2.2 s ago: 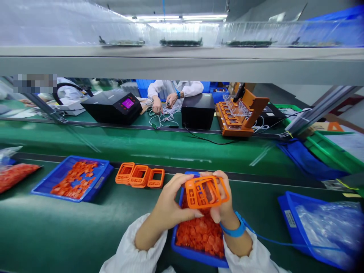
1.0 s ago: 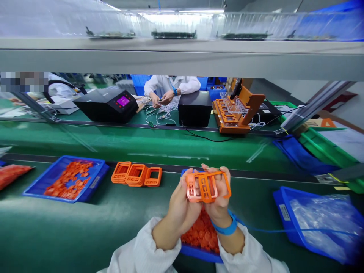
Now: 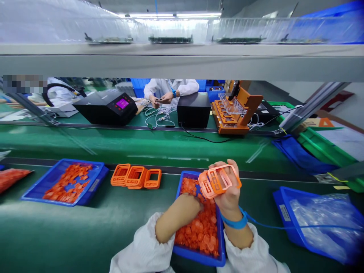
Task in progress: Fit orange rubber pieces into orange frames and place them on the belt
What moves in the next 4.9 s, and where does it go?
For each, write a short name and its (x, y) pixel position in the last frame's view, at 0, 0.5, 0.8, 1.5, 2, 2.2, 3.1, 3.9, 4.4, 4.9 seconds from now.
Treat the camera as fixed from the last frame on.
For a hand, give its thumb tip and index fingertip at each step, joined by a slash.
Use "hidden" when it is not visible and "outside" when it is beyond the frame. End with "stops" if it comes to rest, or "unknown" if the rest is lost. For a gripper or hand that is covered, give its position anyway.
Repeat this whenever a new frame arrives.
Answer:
stack of orange plastic frames: (219, 180) (212, 181) (203, 184) (197, 187) (201, 190) (200, 191) (200, 186) (197, 190) (194, 193) (194, 190)
left hand: (197, 211)/(198, 215) (186, 178)/(189, 179) (189, 178)/(192, 179) (190, 178)/(189, 177) (197, 219)/(190, 175) (197, 218)/(191, 177) (193, 183)/(197, 177) (204, 207)/(214, 205) (201, 223)/(202, 210) (203, 224)/(205, 208)
right hand: (234, 192)/(229, 164) (215, 202)/(216, 164) (198, 210)/(202, 170) (185, 216)/(191, 176) (203, 223)/(203, 176) (204, 225)/(205, 176) (203, 197)/(206, 170) (199, 181)/(190, 169) (197, 194)/(187, 177) (193, 192)/(189, 177)

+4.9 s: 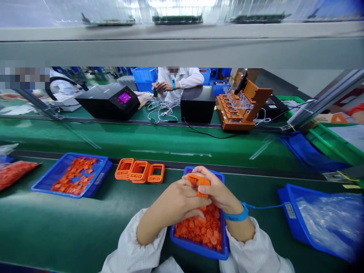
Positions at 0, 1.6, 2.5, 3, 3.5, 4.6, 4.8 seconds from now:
stack of orange plastic frames: (198, 185) outside outside stops
stack of orange plastic frames: (156, 173) (156, 173) (156, 173) (156, 173) (157, 172) (198, 190) (205, 182)
left hand: (208, 218)/(209, 203) (11, 210)/outside unknown

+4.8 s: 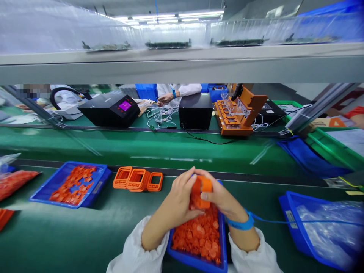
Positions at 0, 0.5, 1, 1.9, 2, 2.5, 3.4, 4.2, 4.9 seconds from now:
stack of orange plastic frames: (201, 192) (215, 177) (214, 177) (205, 182) (202, 183) (195, 188) (197, 193) (197, 196) (203, 199)
left hand: (199, 208)/(198, 177) (202, 232)/(204, 222) (204, 216)/(207, 215) (184, 175)/(181, 174) (184, 174)/(182, 176) (183, 174)/(190, 175) (184, 179)/(190, 176) (185, 181)/(191, 177) (196, 221)/(189, 182)
right hand: (199, 195)/(194, 171) (213, 177)/(211, 161) (212, 176)/(211, 161) (199, 191)/(205, 167) (195, 192)/(201, 169) (187, 199)/(194, 179) (189, 207)/(199, 184) (189, 213)/(202, 188) (203, 222)/(214, 185)

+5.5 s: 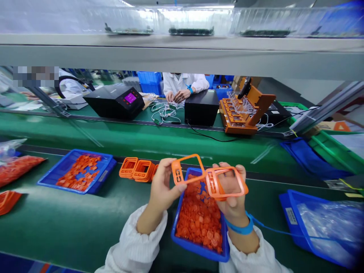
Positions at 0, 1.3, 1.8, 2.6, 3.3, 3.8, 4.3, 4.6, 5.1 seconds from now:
stack of orange plastic frames: (226, 182) (232, 182) (232, 180) (209, 187) (207, 184) (208, 186) (204, 186) (203, 188) (209, 187)
left hand: (186, 184)/(178, 163) (206, 203)/(214, 201) (198, 186)/(199, 180) (194, 173)/(192, 174) (195, 175)/(194, 178) (194, 178)/(193, 179) (192, 177)/(193, 178) (190, 178)/(193, 177) (199, 211)/(196, 169)
right hand: (232, 206)/(235, 169) (242, 196)/(246, 168) (238, 194)/(241, 165) (200, 207)/(209, 177) (198, 202)/(204, 175) (203, 210)/(208, 176) (205, 207)/(203, 169) (204, 212)/(201, 174) (210, 212)/(211, 172)

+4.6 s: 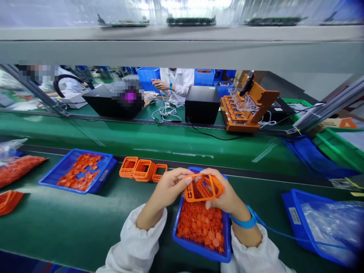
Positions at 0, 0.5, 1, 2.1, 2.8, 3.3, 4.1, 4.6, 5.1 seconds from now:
stack of orange plastic frames: (204, 187) (210, 187) (209, 185) (229, 176) (219, 175) (213, 178) (203, 183) (206, 183) (209, 186)
left hand: (191, 177)/(194, 176) (200, 211)/(196, 168) (198, 202)/(193, 167) (205, 220)/(207, 212) (205, 212)/(204, 214) (191, 177)/(189, 168) (194, 176)/(195, 179) (200, 202)/(199, 170) (207, 209)/(198, 172)
right hand: (204, 212)/(201, 173) (211, 213)/(212, 171) (206, 209)/(210, 167) (264, 193)/(235, 158) (238, 163)/(225, 157) (226, 190)/(220, 164) (199, 207)/(202, 183) (214, 210)/(214, 180) (215, 215)/(219, 180)

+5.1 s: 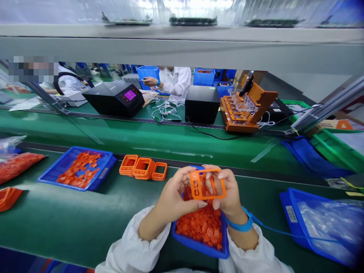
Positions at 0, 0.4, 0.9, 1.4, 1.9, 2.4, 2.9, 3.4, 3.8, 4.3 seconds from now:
stack of orange plastic frames: (208, 184) (206, 183) (216, 181) (221, 177) (211, 187) (221, 184) (227, 181) (225, 178) (217, 180) (210, 183)
left hand: (207, 207)/(197, 171) (204, 202)/(194, 169) (211, 200)/(207, 178) (202, 209)/(201, 207) (201, 177)/(200, 184) (201, 179)/(199, 185) (205, 222)/(207, 217) (201, 187)/(194, 198) (196, 173)/(196, 174) (201, 175)/(200, 173)
right hand: (214, 212)/(218, 179) (231, 194)/(224, 164) (255, 170)/(242, 161) (259, 171)/(252, 165) (230, 173)/(222, 169) (250, 169)/(248, 170) (263, 173)/(262, 172) (258, 174)/(259, 175) (246, 176)/(247, 180) (239, 187)/(237, 192)

